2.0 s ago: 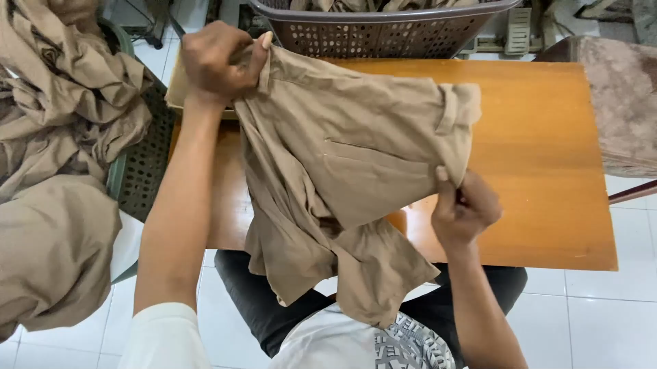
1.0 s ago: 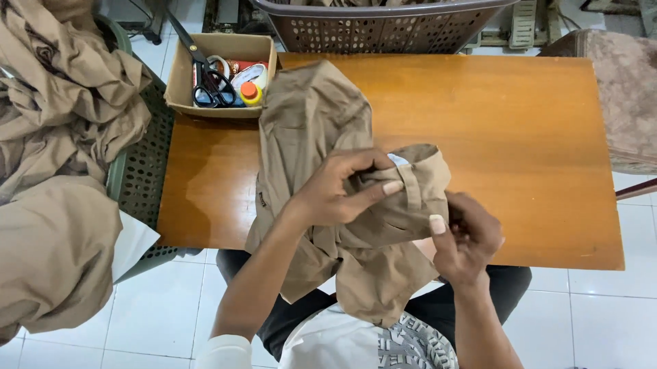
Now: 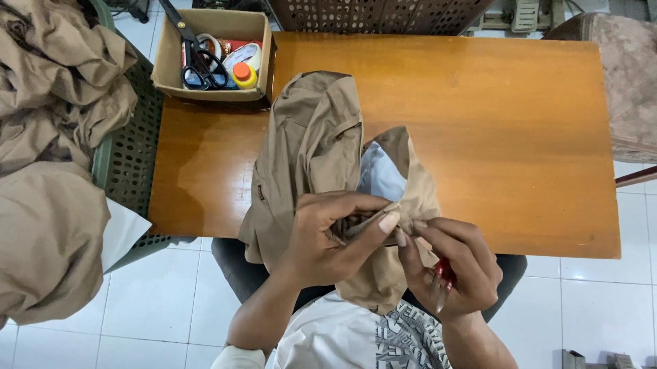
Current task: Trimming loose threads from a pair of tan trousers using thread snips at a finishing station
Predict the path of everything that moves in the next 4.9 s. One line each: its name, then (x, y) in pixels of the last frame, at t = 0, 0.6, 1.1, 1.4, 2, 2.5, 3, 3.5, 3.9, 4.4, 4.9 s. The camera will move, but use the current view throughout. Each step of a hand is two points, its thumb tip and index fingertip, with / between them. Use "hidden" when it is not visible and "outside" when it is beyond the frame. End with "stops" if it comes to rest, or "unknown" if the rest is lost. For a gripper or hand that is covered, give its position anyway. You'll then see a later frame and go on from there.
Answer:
tan trousers: (334, 179) (332, 194) (332, 193) (335, 194) (335, 195) (334, 196) (339, 196) stops
red-handled thread snips: (442, 282) (433, 272) (438, 274) (442, 275) (442, 276) (475, 277) (470, 317) (478, 295) (480, 317) (468, 279) (485, 264)
left hand: (393, 218)/(392, 211) (408, 262)/(411, 258) (408, 269)/(418, 260) (407, 273)/(421, 261) (406, 275)/(419, 262) (413, 270)/(417, 258) (408, 269)/(431, 258) (412, 267)/(421, 266) (402, 274)/(406, 266) (404, 279)/(401, 278) (406, 295)/(405, 295)
right hand: (405, 232)/(419, 230) (441, 278)/(442, 259) (450, 283)/(452, 262) (454, 284)/(456, 263) (455, 282)/(455, 266) (482, 282)/(481, 257) (432, 283)/(446, 272) (437, 276)/(423, 247) (443, 272)/(448, 264) (523, 367)/(430, 249) (466, 273)/(431, 248)

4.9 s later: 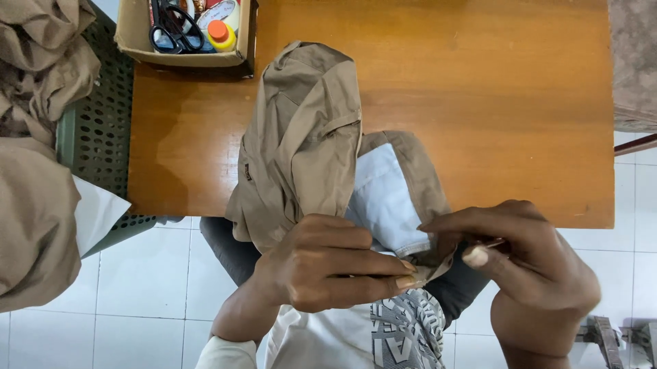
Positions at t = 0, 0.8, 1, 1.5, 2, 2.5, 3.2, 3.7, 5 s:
red-handled thread snips: (491, 244) (436, 273) (439, 272) (439, 273) (443, 271) (441, 265) (483, 261) (479, 309) (458, 263)
left hand: (406, 280)/(405, 280) (393, 279)/(406, 280) (393, 279)/(404, 276) (396, 274)/(404, 273) (399, 269)/(406, 266) (398, 266)/(407, 264) (391, 267)/(395, 262) (401, 268)/(409, 262) (404, 259)/(408, 256)
right hand: (470, 254)/(432, 227) (451, 279)/(434, 254) (441, 280)/(431, 252) (443, 281)/(433, 258) (443, 277)/(438, 257) (446, 269)/(435, 251) (454, 254)/(451, 239) (456, 283)/(476, 273) (451, 276)/(443, 245)

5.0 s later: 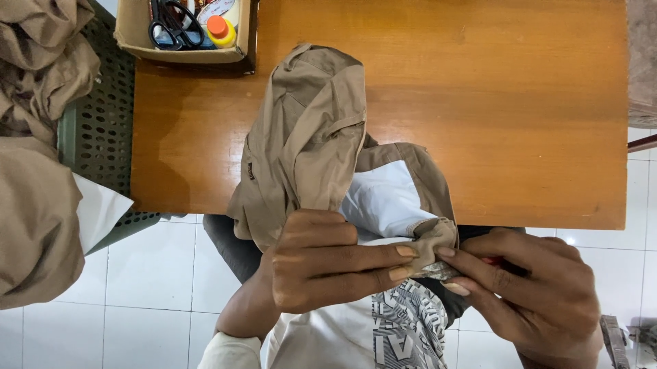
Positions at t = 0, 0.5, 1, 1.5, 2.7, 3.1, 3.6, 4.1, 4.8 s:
red-handled thread snips: (460, 269) (462, 268) (454, 260) (454, 267) (455, 259) (493, 252) (489, 230) (468, 258) (486, 247)
left hand: (403, 266)/(407, 263) (398, 265)/(408, 262) (399, 268)/(405, 263) (398, 265)/(405, 262) (403, 265)/(402, 259) (395, 258)/(404, 246) (412, 254)/(410, 240) (409, 243)/(406, 244) (405, 225)/(400, 224)
right hand: (452, 281)/(445, 250) (449, 275)/(444, 250) (453, 262)/(450, 244) (455, 273)/(447, 247) (453, 265)/(452, 240) (441, 232)/(465, 209) (452, 221)/(452, 223) (427, 227)/(413, 231) (475, 275)/(478, 207)

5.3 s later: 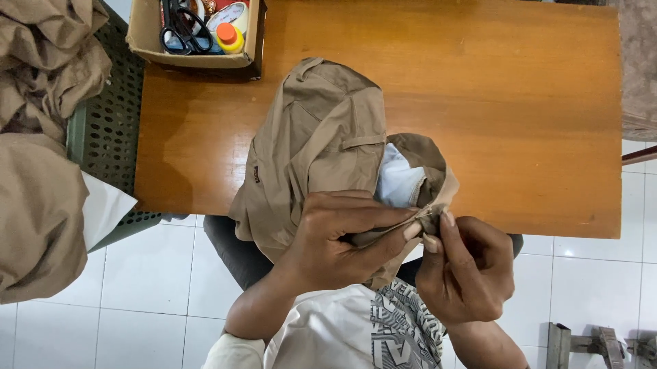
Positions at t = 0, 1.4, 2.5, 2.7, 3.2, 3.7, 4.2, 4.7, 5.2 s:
red-handled thread snips: hidden (459, 241) (497, 246) (514, 241) (490, 242) (468, 227) (460, 220) (465, 212) (421, 266)
left hand: (418, 236)/(416, 214) (412, 233)/(413, 218) (414, 231)/(412, 222) (407, 226)/(404, 215) (393, 199)/(399, 198) (388, 188)/(391, 186) (390, 202)/(391, 208) (381, 201)/(388, 200) (371, 199)/(382, 198)
right hand: (440, 231)/(448, 219) (436, 227)/(436, 225) (455, 217)/(463, 218) (472, 220)/(483, 223) (444, 233)/(460, 224) (416, 213)/(424, 212) (423, 216)/(426, 216) (427, 208)/(429, 208) (415, 218)/(400, 235)

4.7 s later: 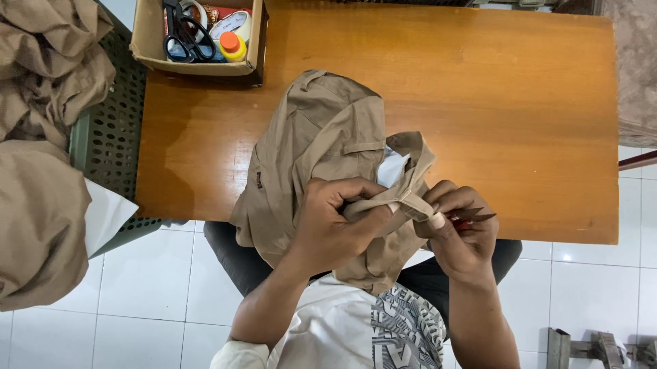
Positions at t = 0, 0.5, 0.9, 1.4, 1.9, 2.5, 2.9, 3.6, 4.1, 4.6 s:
red-handled thread snips: (467, 218) (424, 272) (436, 268) (446, 292) (420, 282) (440, 278) (455, 266) (468, 240) (443, 240) (431, 234)
left hand: (385, 207)/(392, 207) (375, 205)/(385, 204) (388, 211)/(388, 212) (371, 219)/(384, 203) (400, 228)/(387, 199) (394, 221)/(395, 195) (398, 226)/(397, 194) (403, 221)/(404, 187) stops
right hand: (429, 214)/(432, 214) (417, 224)/(403, 241) (396, 243)/(412, 221) (408, 252)/(409, 247) (404, 239)/(399, 235) (405, 230)/(415, 226) (409, 229)/(415, 229) (460, 277)/(449, 214) (436, 234)/(443, 219) (424, 231)/(431, 222)

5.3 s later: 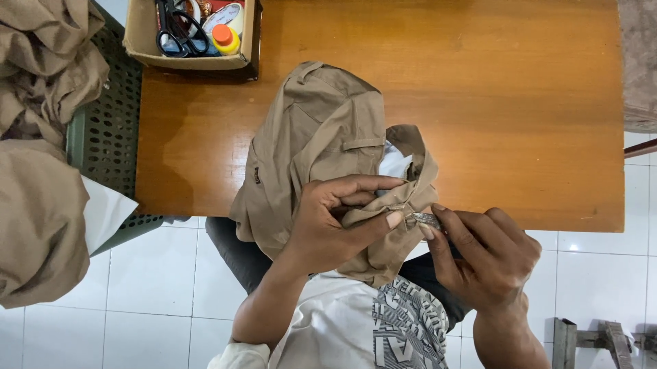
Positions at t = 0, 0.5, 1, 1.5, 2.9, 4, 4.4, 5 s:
red-handled thread snips: (431, 221) (431, 226) (429, 226) (433, 229) (469, 246) (430, 225) stops
right hand: (427, 221)/(434, 209) (425, 228)/(434, 215) (424, 227)/(431, 216) (429, 227)/(439, 222) (439, 232)/(448, 232) (428, 228)/(434, 216) stops

